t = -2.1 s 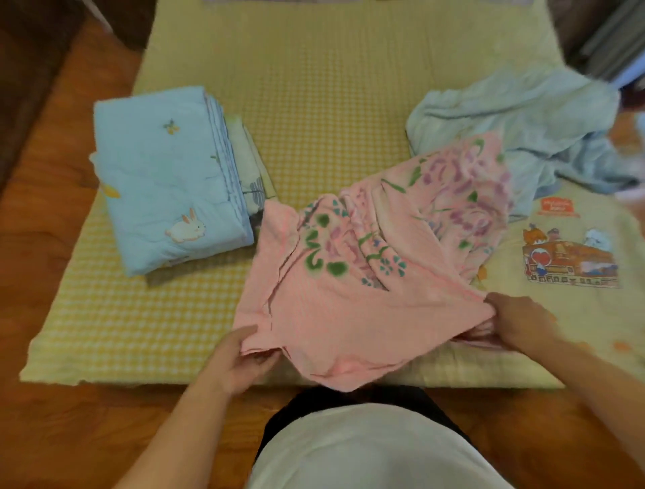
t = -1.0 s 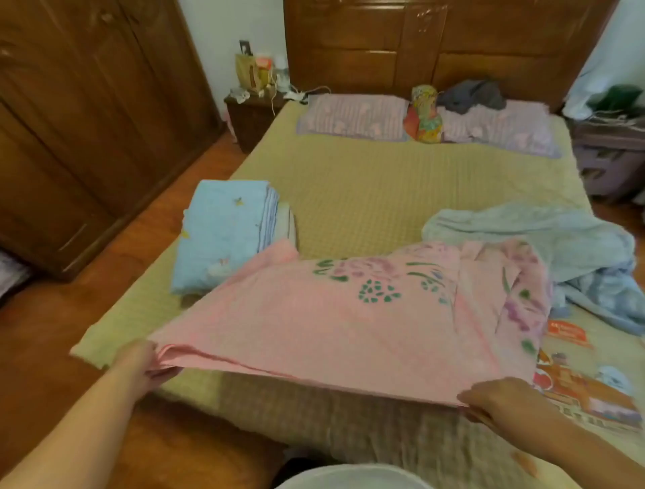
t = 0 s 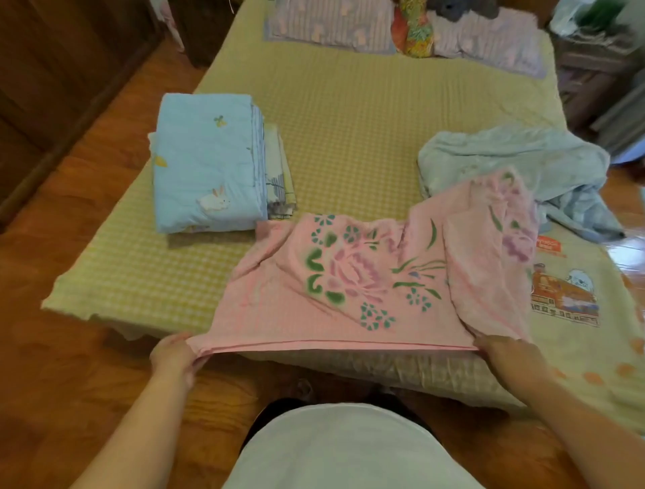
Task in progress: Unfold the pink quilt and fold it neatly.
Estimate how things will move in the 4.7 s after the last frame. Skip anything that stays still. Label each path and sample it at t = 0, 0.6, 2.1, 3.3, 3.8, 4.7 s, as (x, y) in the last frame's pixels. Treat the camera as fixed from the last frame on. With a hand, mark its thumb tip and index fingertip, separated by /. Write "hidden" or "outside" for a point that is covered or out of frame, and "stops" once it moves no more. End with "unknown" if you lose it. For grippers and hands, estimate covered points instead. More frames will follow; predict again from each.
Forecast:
pink floral quilt: (393, 277) (390, 292) (387, 294) (390, 301) (386, 300) (352, 274)
left hand: (200, 344)/(193, 328) (214, 376)/(212, 371) (189, 372)/(199, 366) (206, 415)/(202, 413) (255, 339)/(282, 315) (321, 327)/(326, 341)
right hand: (490, 354)/(480, 354) (484, 384)/(464, 370) (482, 389)/(473, 380) (484, 412)/(476, 414) (440, 233)/(467, 267) (312, 357)/(301, 306)

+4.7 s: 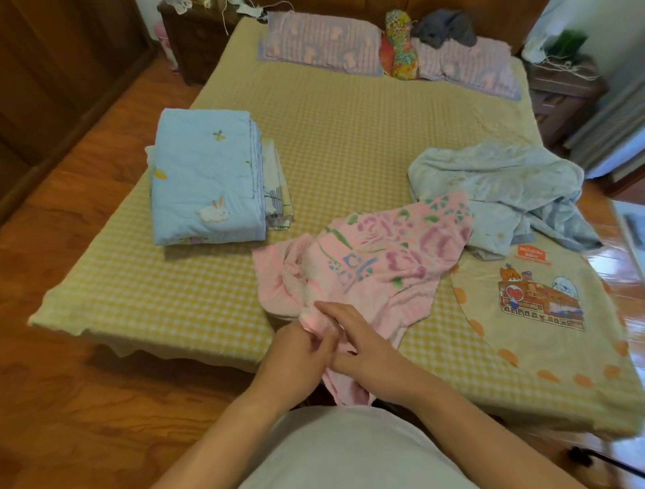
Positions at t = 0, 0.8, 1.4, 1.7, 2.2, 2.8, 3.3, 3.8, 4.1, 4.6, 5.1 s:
pink floral quilt: (363, 277) (405, 262) (355, 266) (357, 275) (357, 285) (358, 281) (457, 265) (587, 284) (583, 241) (602, 240) (587, 234)
left hand: (334, 330)/(339, 344) (285, 340)/(307, 321) (326, 355)/(326, 334) (338, 356)/(325, 309) (327, 364)/(331, 318) (342, 373)/(357, 304) (423, 260)/(447, 236) (581, 224)/(555, 208) (481, 231)/(481, 224) (595, 199)/(560, 185) (519, 211)/(511, 188)
right hand: (327, 358)/(313, 310) (555, 113)/(530, 131) (371, 274)/(353, 274) (329, 345)/(314, 330) (337, 366)/(323, 342) (365, 338)/(354, 322) (558, 212)/(550, 193) outside outside outside/(628, 55) outside

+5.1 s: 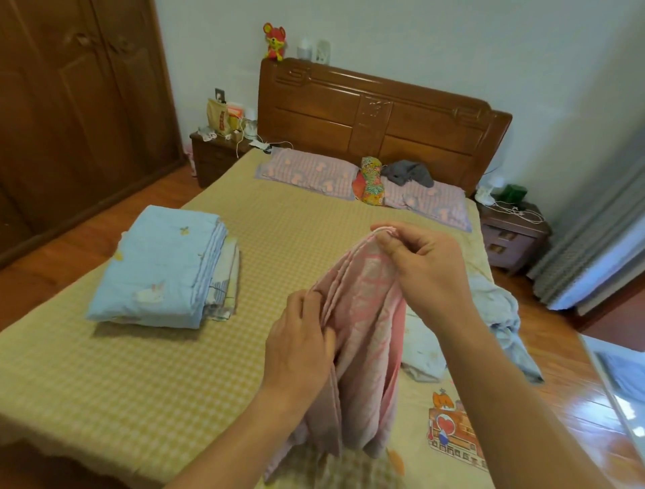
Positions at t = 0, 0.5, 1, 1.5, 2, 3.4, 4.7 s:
pink floral quilt: (358, 353) (383, 363) (373, 407) (374, 381) (370, 351) (362, 342) (297, 440)
left hand: (331, 326)/(321, 305) (338, 341)/(350, 337) (343, 349)/(352, 342) (341, 361)/(325, 332) (304, 318)/(307, 303) (220, 308)/(225, 297) (148, 480)/(151, 470)
right hand: (384, 232)/(374, 225) (449, 232)/(438, 225) (342, 373)/(333, 324) (385, 303)/(372, 301) (397, 263)/(390, 271) (446, 298)/(431, 291) outside

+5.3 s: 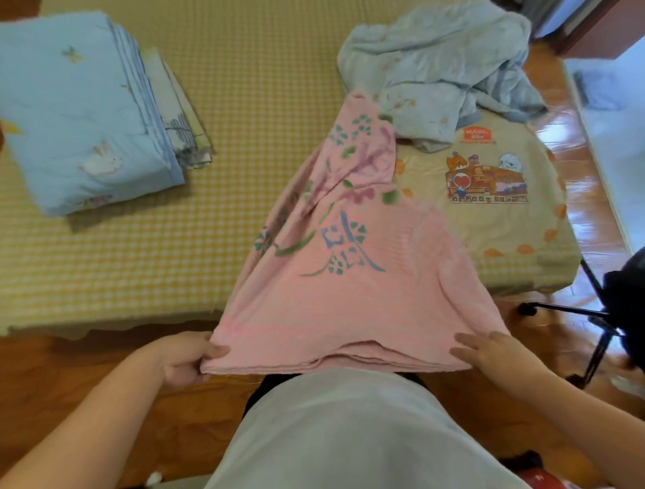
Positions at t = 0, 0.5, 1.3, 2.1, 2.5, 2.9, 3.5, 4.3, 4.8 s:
pink floral quilt: (348, 262) (398, 197) outside outside outside (340, 205) (335, 214) (335, 126) hidden
left hand: (228, 356)/(235, 346) (168, 107)/(164, 90) unknown
right hand: (487, 359)/(444, 342) (594, 153)/(566, 143) unknown

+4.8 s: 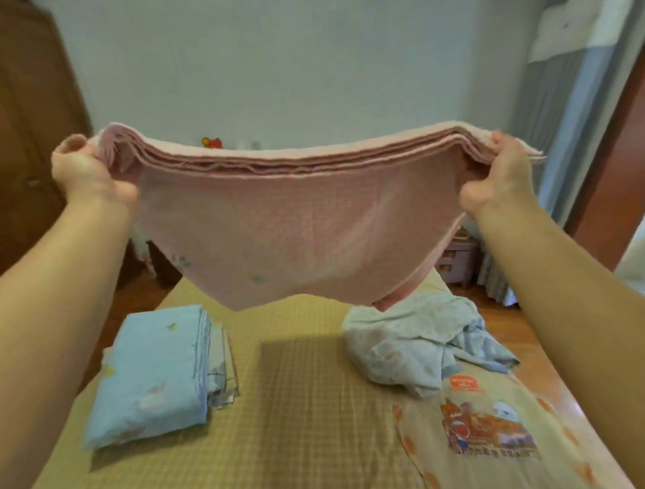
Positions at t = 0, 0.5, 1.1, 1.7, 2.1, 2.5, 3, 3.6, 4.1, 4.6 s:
pink floral quilt: (307, 222) (329, 328) (313, 453) (302, 408) (305, 420) (311, 434) (317, 437) (323, 448) (323, 446) (332, 456)
left hand: (93, 155)/(84, 148) (125, 154)/(106, 134) (190, 409)/(190, 401) (209, 322)/(212, 325) outside outside outside outside outside outside
right hand: (480, 142)/(477, 136) (489, 138)/(486, 135) (404, 390)/(403, 389) (382, 313)/(381, 326) outside outside outside outside outside outside

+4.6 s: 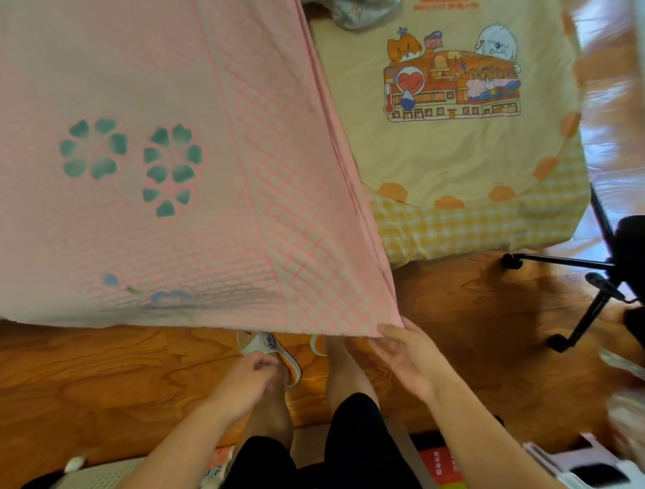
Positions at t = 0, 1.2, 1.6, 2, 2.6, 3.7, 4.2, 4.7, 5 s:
pink floral quilt: (171, 156) (168, 169) (166, 168) (129, 168) (112, 176) (131, 209) (158, 214) (185, 219) (176, 157)
left hand: (273, 369)/(280, 366) (69, 349)/(84, 326) outside outside outside outside unknown
right hand: (376, 326)/(377, 310) (347, 293)/(357, 283) (343, 310)/(350, 309) (351, 272)/(370, 266) (369, 306)/(385, 291) (456, 355)/(458, 328) unknown

